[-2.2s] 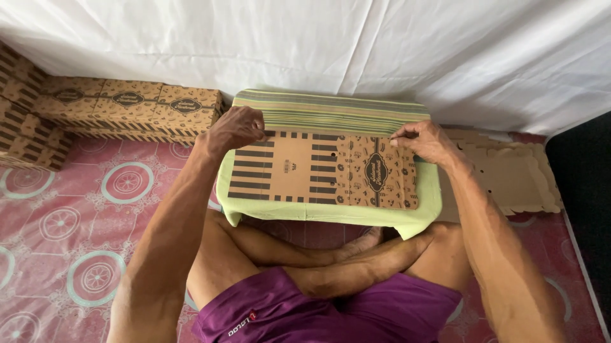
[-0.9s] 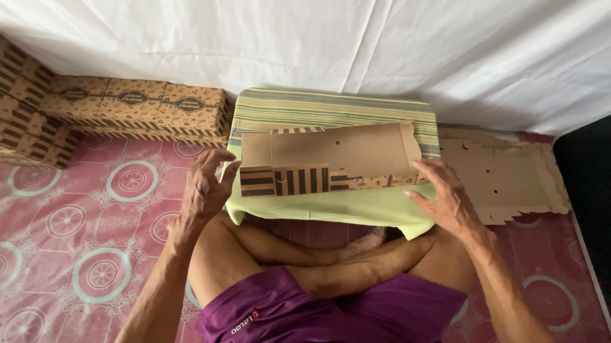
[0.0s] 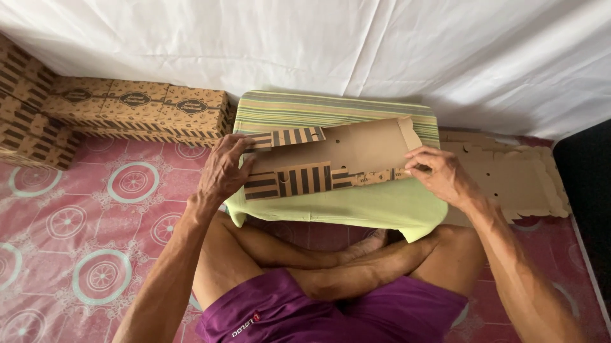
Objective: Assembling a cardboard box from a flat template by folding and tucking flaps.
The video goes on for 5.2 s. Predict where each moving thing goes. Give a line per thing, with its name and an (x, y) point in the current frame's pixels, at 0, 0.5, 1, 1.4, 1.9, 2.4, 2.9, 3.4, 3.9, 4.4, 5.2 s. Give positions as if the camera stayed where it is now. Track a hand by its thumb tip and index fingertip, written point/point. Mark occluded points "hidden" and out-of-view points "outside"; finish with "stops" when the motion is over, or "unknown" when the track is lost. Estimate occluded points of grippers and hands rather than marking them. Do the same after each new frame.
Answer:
printed brown cardboard box template: (330, 158) (333, 154) (328, 133) (333, 124) (336, 126) (334, 125) (333, 125) (330, 127) (330, 126) (330, 127) (334, 138)
left hand: (255, 157)/(255, 142) (244, 161)/(242, 165) (265, 188)/(261, 191) (294, 175)/(284, 178) (295, 159)/(278, 157) (279, 151)/(269, 161) (277, 153)/(268, 163) (274, 161)/(264, 170) (279, 164)/(274, 171) (293, 147)/(285, 161) (313, 176)/(302, 190)
right hand: (413, 172)/(407, 171) (414, 143)/(412, 143) (401, 87)/(392, 90) (334, 157)/(322, 144) (329, 183)/(330, 173) (330, 198)/(343, 172) (324, 211)/(341, 169) (322, 220)/(349, 168) (350, 185)/(367, 159) (363, 161)/(365, 167) (368, 164)/(370, 152)

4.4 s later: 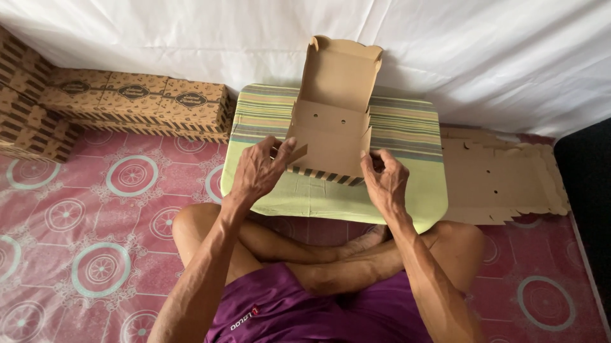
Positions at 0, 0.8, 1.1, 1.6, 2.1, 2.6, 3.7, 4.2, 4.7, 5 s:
printed brown cardboard box template: (330, 120) (335, 131) (337, 131) (335, 129) stops
left hand: (293, 140)/(284, 154) (313, 169)/(302, 184) (316, 167)/(307, 184) (310, 151)/(302, 164) (300, 175)/(289, 170) (303, 181)/(291, 173) (305, 180)/(295, 175) (309, 182)/(300, 176) (307, 174)/(301, 177) (304, 175)/(303, 181)
right hand: (364, 155)/(366, 160) (369, 157)/(371, 146) (314, 186)/(322, 167) (305, 181)/(315, 169) (312, 179)/(313, 171) (317, 179)/(319, 163) (317, 181)/(318, 165) (315, 179)/(316, 165) (317, 176)/(316, 167) (317, 183)/(317, 173)

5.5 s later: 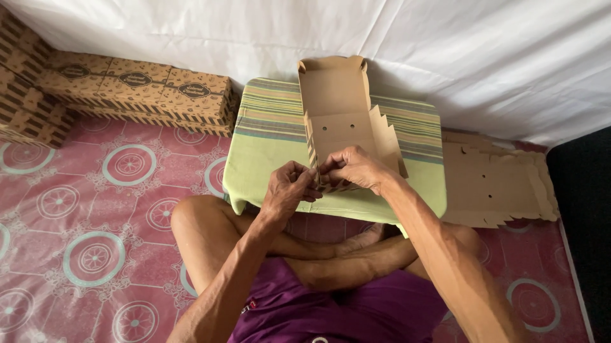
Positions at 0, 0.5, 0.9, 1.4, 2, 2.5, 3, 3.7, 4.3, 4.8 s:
left hand: (313, 170)/(311, 178) (296, 154)/(297, 161) (307, 133)/(300, 136) (311, 126)/(303, 134) (311, 123)/(300, 123) (309, 117)/(308, 125) (305, 109)/(301, 117) (293, 122)/(292, 120) (300, 143)/(297, 141) (300, 148)/(299, 149)
right hand: (318, 182)/(321, 176) (322, 159)/(330, 157) (312, 177)/(317, 170) (314, 176)/(317, 167) (381, 140)/(393, 125) (389, 141)/(385, 125) (384, 140)/(379, 126) (387, 133)/(391, 112) (334, 180)/(333, 175) (327, 164)/(326, 152)

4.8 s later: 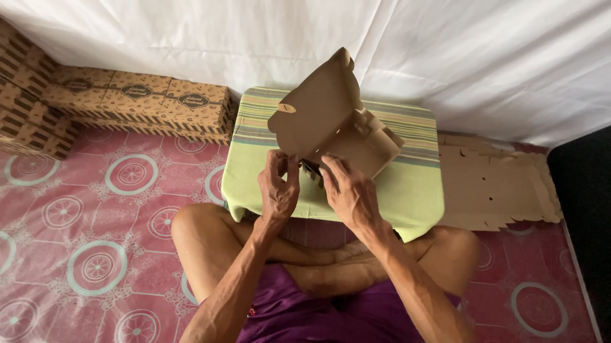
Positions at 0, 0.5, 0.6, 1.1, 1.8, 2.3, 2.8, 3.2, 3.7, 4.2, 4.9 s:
left hand: (295, 156)/(293, 157) (297, 155)/(293, 158) (298, 157)/(293, 157) (310, 164)/(306, 175) (306, 176)/(306, 180) (308, 171)/(307, 181) (308, 172)/(307, 180) (310, 171)/(308, 178) (310, 171)/(310, 179) (296, 171)/(305, 176) (298, 176)/(308, 177)
right hand: (322, 171)/(321, 159) (318, 166)/(314, 164) (318, 166)/(314, 164) (320, 166)/(315, 166) (320, 164)/(317, 162) (318, 166)/(315, 164) (318, 165)/(316, 164) (317, 164)/(316, 163) (314, 162)/(314, 165) (307, 165)/(317, 158) (310, 172)/(313, 174)

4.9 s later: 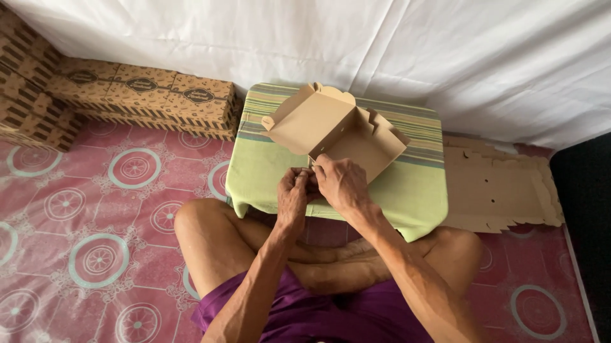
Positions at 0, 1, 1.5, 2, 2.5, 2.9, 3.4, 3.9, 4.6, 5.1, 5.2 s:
printed brown cardboard box template: (335, 136) (338, 135) (339, 137) (343, 135) (341, 134) (340, 134) (341, 134) (329, 136) (323, 138) stops
left hand: (304, 171)/(313, 173) (305, 170)/(313, 173) (306, 171)/(315, 174) (327, 174)/(331, 163) (310, 170)/(324, 169) (310, 169)/(326, 170) (304, 157)/(313, 164) (290, 129)/(301, 131) (360, 181)/(346, 186) (345, 181)/(340, 189) (346, 180)/(341, 188)
right hand: (316, 168)/(319, 170) (317, 168)/(327, 166) (339, 183)/(346, 188) (349, 189)/(355, 191) (350, 191)/(356, 192) (351, 193)/(354, 194) (329, 191)/(329, 195) (369, 186)/(374, 172) (367, 182)/(370, 176) (353, 184)/(359, 181) (354, 184)/(359, 181)

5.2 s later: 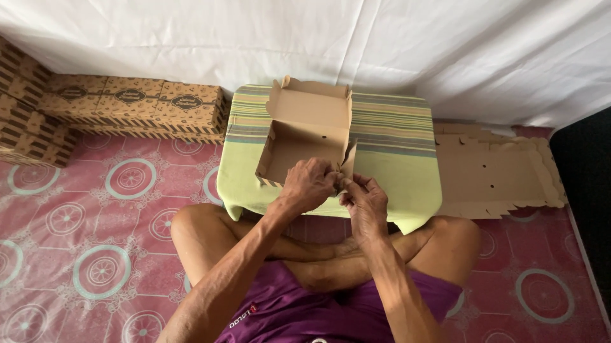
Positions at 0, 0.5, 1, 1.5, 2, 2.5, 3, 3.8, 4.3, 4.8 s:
left hand: (335, 177)/(331, 185) (334, 176)/(332, 184) (334, 177)/(330, 185) (330, 171)/(323, 181) (335, 178)/(331, 185) (328, 181)/(332, 187) (331, 180)/(339, 185) (361, 135)/(340, 143) (343, 135)/(337, 140) (341, 149)/(333, 148)
right hand: (344, 180)/(350, 176) (344, 181)/(352, 177) (346, 182)/(352, 178) (343, 181)/(350, 183) (345, 180)/(345, 187) (338, 182)/(343, 188) (340, 183)/(349, 196) (347, 180)/(354, 193) (339, 170)/(345, 172) (348, 155)/(351, 156)

